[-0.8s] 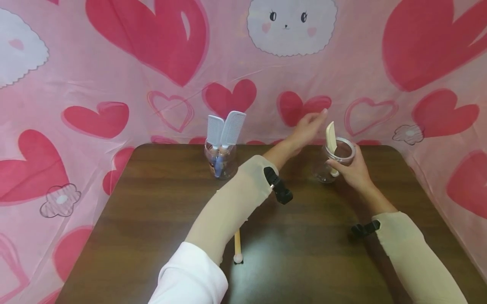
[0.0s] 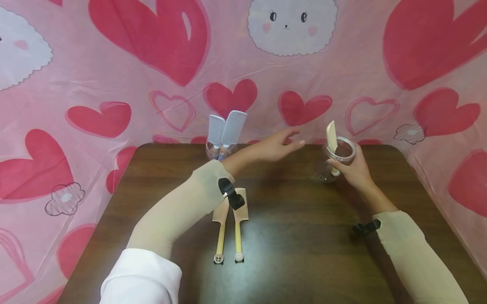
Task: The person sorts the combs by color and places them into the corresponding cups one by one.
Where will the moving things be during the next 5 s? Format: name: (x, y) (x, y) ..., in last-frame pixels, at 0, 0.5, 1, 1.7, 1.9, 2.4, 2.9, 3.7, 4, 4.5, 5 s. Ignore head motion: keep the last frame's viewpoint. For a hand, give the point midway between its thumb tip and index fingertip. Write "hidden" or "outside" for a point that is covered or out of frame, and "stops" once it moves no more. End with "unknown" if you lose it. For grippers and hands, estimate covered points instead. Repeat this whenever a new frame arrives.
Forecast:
pale yellow comb: (222, 222) (222, 222) (222, 222) (222, 222) (222, 222) (223, 221) (218, 221) (228, 196) (239, 182) (267, 160) (295, 141)
left hand: (303, 137) (275, 165) (245, 183) (223, 195) (224, 196) (223, 198) (215, 194) (216, 168) (225, 153) (249, 131) (278, 112)

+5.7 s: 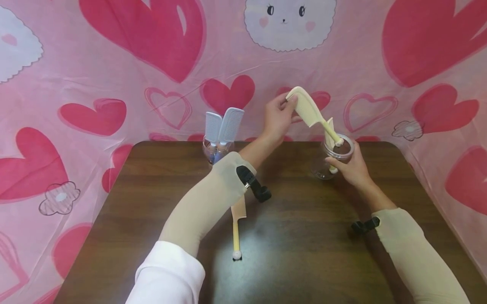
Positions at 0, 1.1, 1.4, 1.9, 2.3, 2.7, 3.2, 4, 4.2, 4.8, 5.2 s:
pale yellow comb: (317, 119) (344, 143) stops
left hand: (300, 93) (324, 100) (327, 101) (321, 117) (311, 146) (293, 166) (260, 183) (239, 197) (239, 196) (235, 197) (232, 197)

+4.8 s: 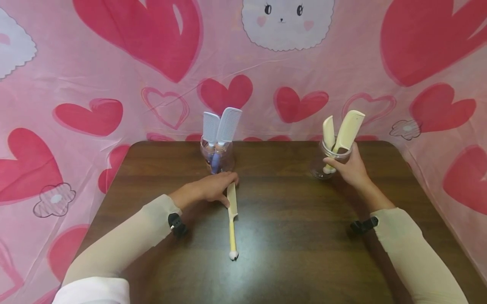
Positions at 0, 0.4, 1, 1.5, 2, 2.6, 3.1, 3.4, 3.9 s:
pale yellow comb: (231, 218) (239, 221) (247, 203) (258, 185) (270, 157) (295, 127) (311, 119) (317, 121) hidden
left hand: (233, 198) (230, 197) (241, 179) (250, 160) (257, 130) (285, 100) (305, 92) (310, 93) unknown

